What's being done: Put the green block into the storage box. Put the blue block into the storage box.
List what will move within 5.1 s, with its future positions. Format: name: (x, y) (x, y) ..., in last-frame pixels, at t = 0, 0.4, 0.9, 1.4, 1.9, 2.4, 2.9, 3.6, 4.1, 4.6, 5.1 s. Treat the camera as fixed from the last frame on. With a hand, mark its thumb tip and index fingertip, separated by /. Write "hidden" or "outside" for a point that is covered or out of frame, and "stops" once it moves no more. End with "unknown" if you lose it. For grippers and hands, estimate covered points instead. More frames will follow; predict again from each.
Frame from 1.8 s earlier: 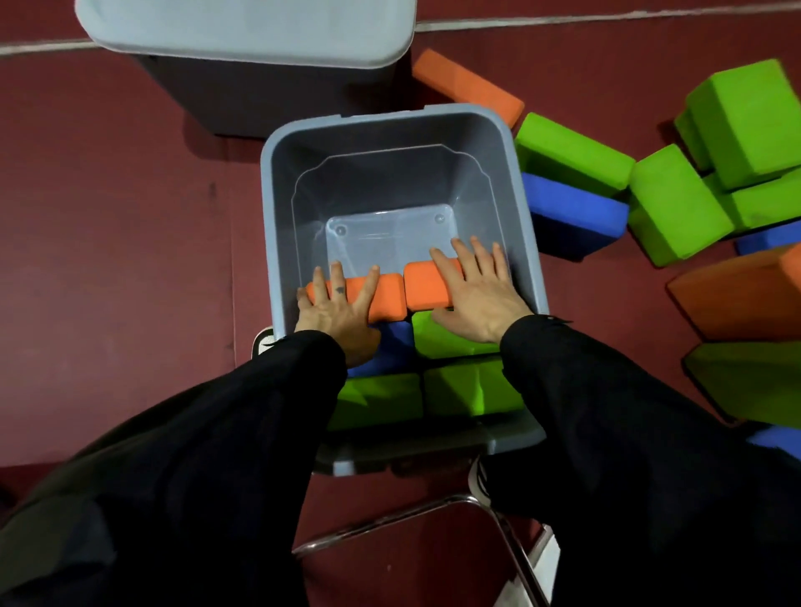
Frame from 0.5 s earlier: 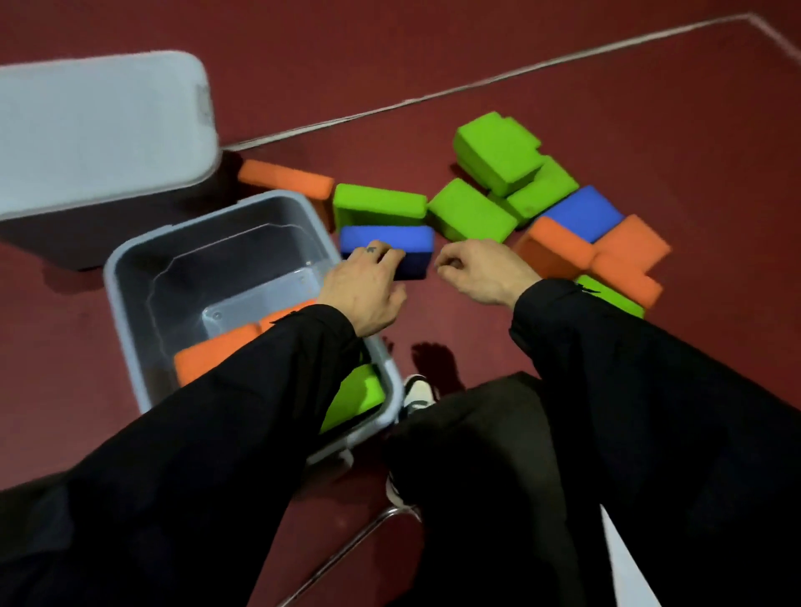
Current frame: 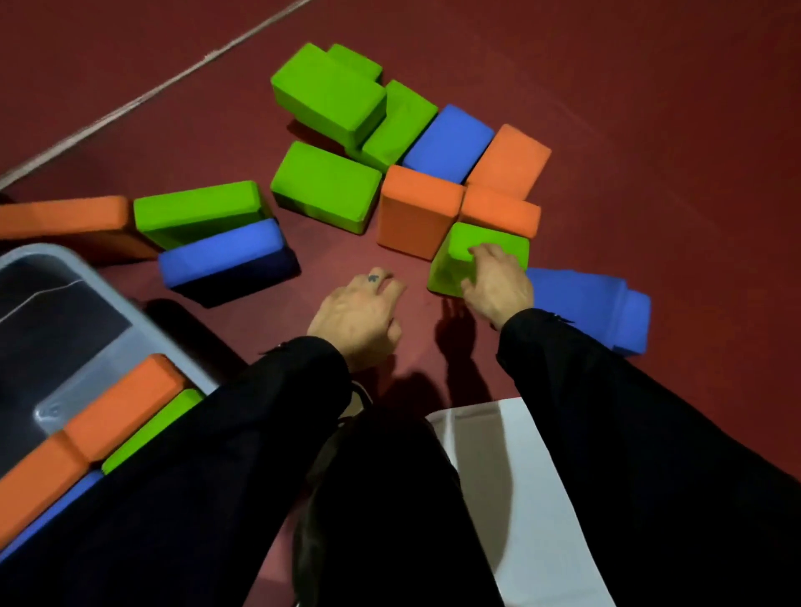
green foam block: (476, 257) (471, 282) (403, 298) (383, 318) (287, 282) outside (41, 426) (35, 436) stops
orange foam block: (499, 210) (499, 210) (499, 210) (466, 251) (417, 270) outside outside (95, 371) (100, 362) stops
blue foam block: (227, 260) (227, 260) (227, 260) (227, 260) (227, 260) (227, 260) (227, 260) (227, 260) (227, 260) (224, 273) (115, 217)
left hand: (396, 318)/(400, 283) (401, 319)/(400, 291) (390, 332)/(380, 272) (367, 348)/(355, 292) (253, 355)/(207, 276) outside outside (24, 461)/outside (32, 396)/(7, 368) (107, 356)/(85, 321) (119, 274)/(50, 187)
right hand: (467, 281)/(475, 252) (464, 307)/(471, 260) (464, 266)/(473, 217) (483, 282)/(495, 241) (437, 286)/(459, 229) outside outside (56, 429)/(63, 365) (12, 315)/(16, 302) (226, 300)/(207, 257) (208, 231)/(172, 153)

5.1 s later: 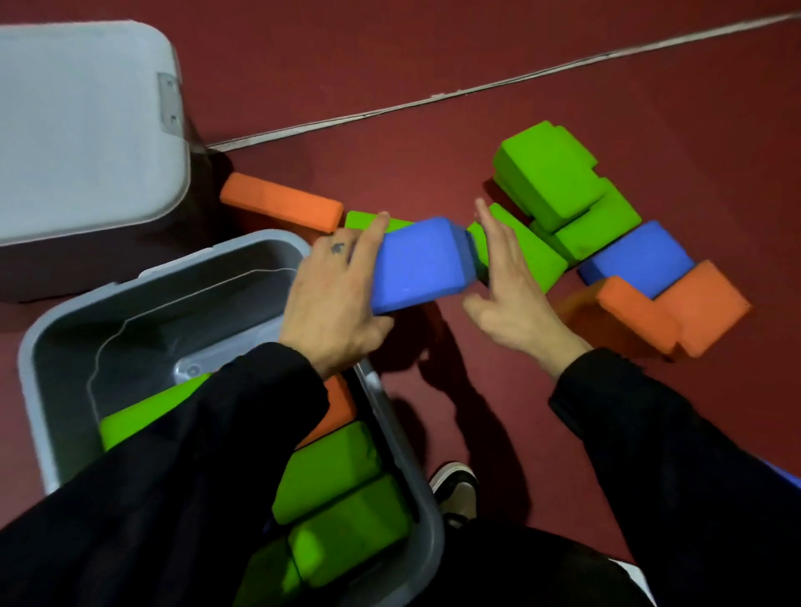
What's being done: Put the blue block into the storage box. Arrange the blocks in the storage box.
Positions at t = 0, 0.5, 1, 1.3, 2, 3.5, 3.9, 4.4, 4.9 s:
blue foam block: (418, 264) (342, 253) (229, 248) (77, 315) (77, 386) (65, 373) (42, 377) outside outside
green foam block: (370, 221) (439, 245) (397, 258) (470, 231) (63, 328) (96, 340) (94, 346) (104, 438) (104, 438)
left hand: (385, 314)/(374, 214) (314, 328)/(254, 234) (242, 331)/(131, 260) (119, 371)/(2, 298) (116, 409)/(98, 340) (170, 390)/(158, 332) (197, 401)/(196, 353) (267, 538)/(233, 470) (219, 598)/(246, 529)
right hand: (469, 297)/(475, 213) (424, 281)/(430, 241) (423, 307)/(446, 267) (480, 254)/(537, 230) (235, 332)/(215, 240) (222, 346)/(246, 297) (206, 377)/(245, 311) (327, 488)/(291, 433) (382, 524)/(299, 486)

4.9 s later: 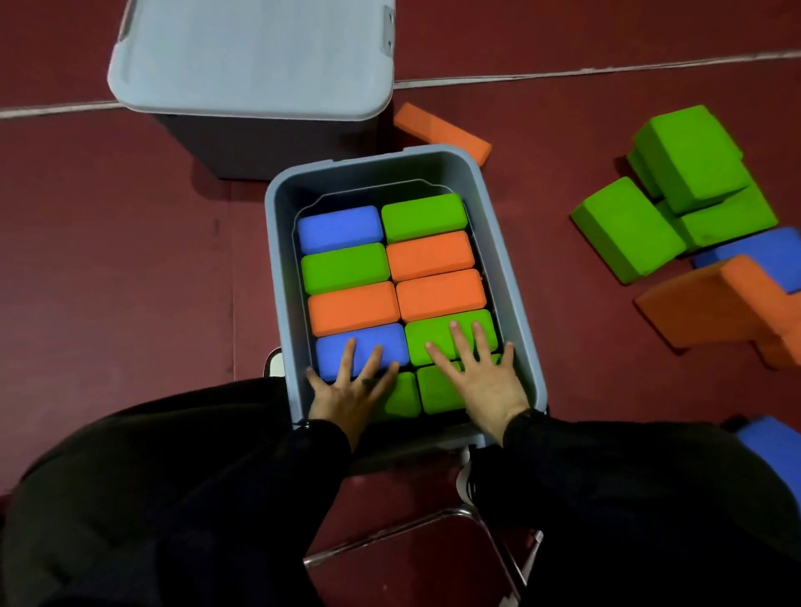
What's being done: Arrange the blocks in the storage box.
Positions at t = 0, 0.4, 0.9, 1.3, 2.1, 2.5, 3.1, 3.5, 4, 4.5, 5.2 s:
green foam block: (424, 217) (424, 217) (424, 217) (424, 217) (424, 217) (424, 217) (426, 177) stops
left hand: (358, 401)/(386, 360) (346, 404)/(386, 357) (346, 408)/(380, 350) (342, 405)/(376, 349) (359, 398)/(378, 337) (403, 390)/(394, 330) (384, 233)/(360, 200) (394, 254)/(366, 202) (377, 255)/(352, 219) (376, 271)/(337, 236) (348, 231)/(328, 196)
right hand: (486, 389)/(436, 336) (481, 391)/(455, 329) (492, 381)/(458, 323) (485, 377)/(474, 339) (479, 388)/(478, 373) (462, 369)/(469, 360) (419, 199)/(439, 180) (406, 227)/(430, 191) (445, 237)/(465, 205) (461, 246)/(489, 233) (440, 195)/(457, 176)

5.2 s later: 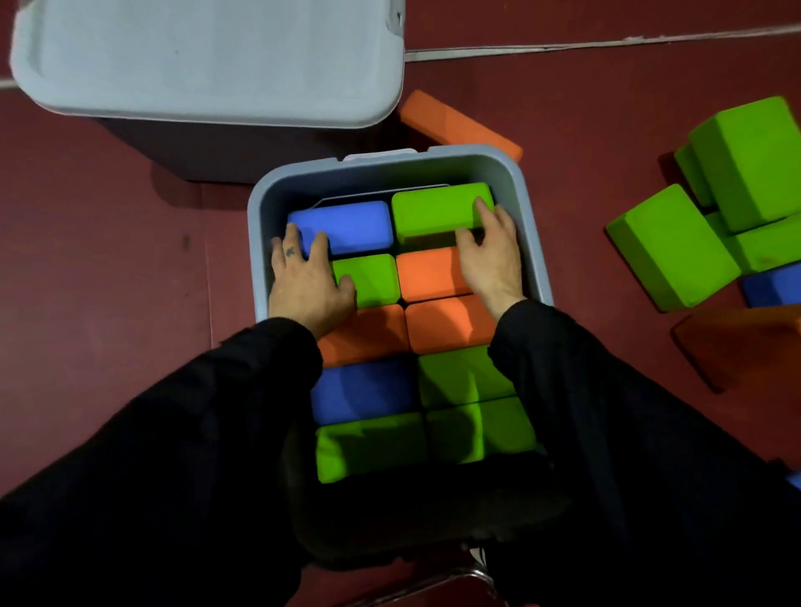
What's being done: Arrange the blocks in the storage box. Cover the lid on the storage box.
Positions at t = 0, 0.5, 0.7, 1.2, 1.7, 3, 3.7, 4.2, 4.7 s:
white plastic box lid: (544, 604) (544, 604) (544, 604) (544, 604) (544, 604) (544, 604) (544, 604) (544, 604) outside
left hand: (345, 277)/(318, 229) (384, 300)/(346, 228) (385, 305)/(349, 237) (384, 302)/(358, 241) (406, 322)/(384, 259) (420, 379)/(400, 366) outside outside outside
right hand: (462, 228)/(483, 200) (432, 253)/(464, 221) (427, 260)/(449, 217) (415, 280)/(429, 234) (411, 303)/(426, 254) (458, 370)/(452, 364) outside outside (668, 574)/(666, 547)

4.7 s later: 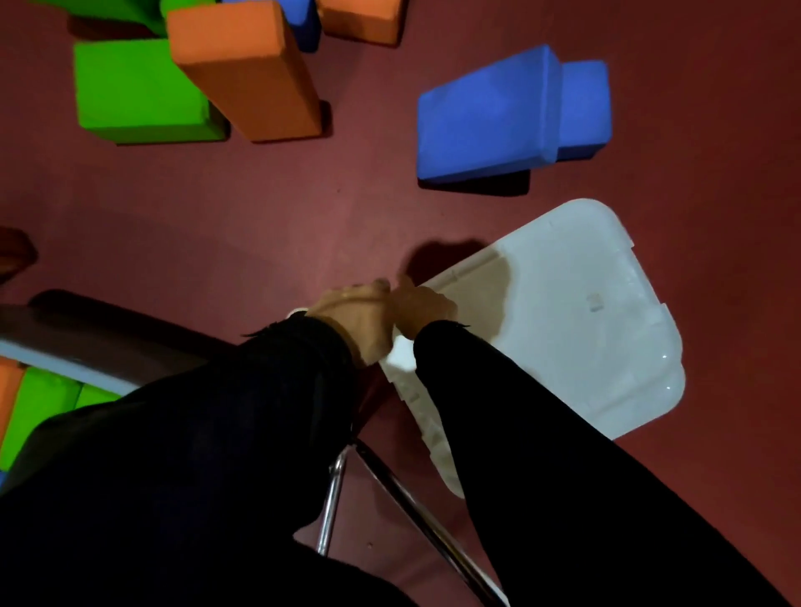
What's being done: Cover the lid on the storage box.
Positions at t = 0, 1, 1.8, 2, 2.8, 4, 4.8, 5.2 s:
grey storage box: (88, 369) (88, 369) (88, 369) (88, 369) (88, 369) (258, 443) (152, 472) (111, 505)
white plastic box lid: (538, 332) (551, 394) hidden hidden outside outside outside outside
left hand: (386, 325)/(395, 304) (360, 351)/(376, 313) outside outside outside (23, 565)/(93, 551) outside outside
right hand: (400, 307)/(398, 286) (406, 323)/(473, 292) unknown

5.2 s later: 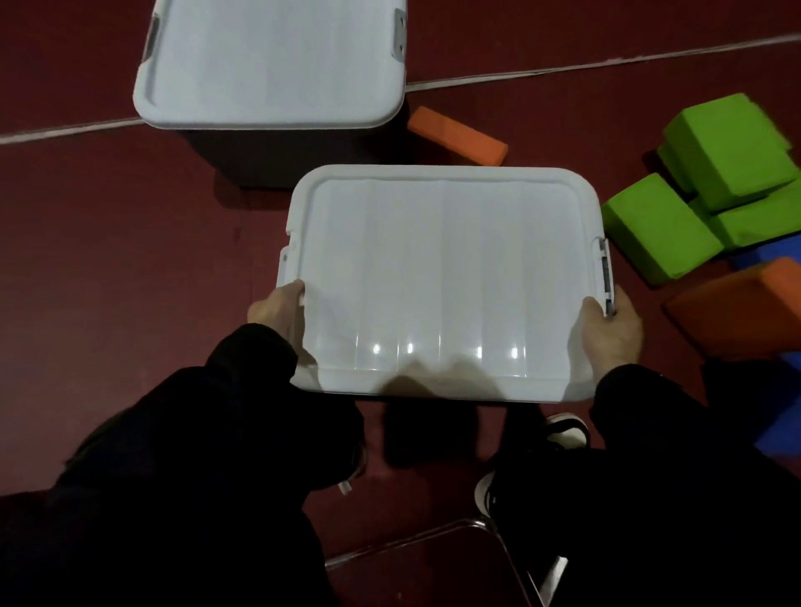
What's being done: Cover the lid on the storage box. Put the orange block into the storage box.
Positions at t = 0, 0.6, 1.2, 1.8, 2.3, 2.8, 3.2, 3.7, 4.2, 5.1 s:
grey storage box: (438, 400) (438, 400) (442, 403) (353, 369) (205, 344) (203, 333) stops
white plastic box lid: (444, 282) (443, 280) (443, 286) (310, 256) (95, 243) (81, 250) stops
left hand: (308, 293)/(296, 301) (290, 311)/(288, 295) (334, 338)/(345, 358) (240, 343)/(254, 350) (92, 329)/(112, 332) (121, 297)/(139, 298) outside outside outside outside
right hand: (589, 299)/(595, 289) (595, 305)/(615, 281) (571, 338)/(554, 354) (425, 313)/(431, 304) (199, 283)/(225, 284) (177, 306)/(176, 309) outside outside outside outside

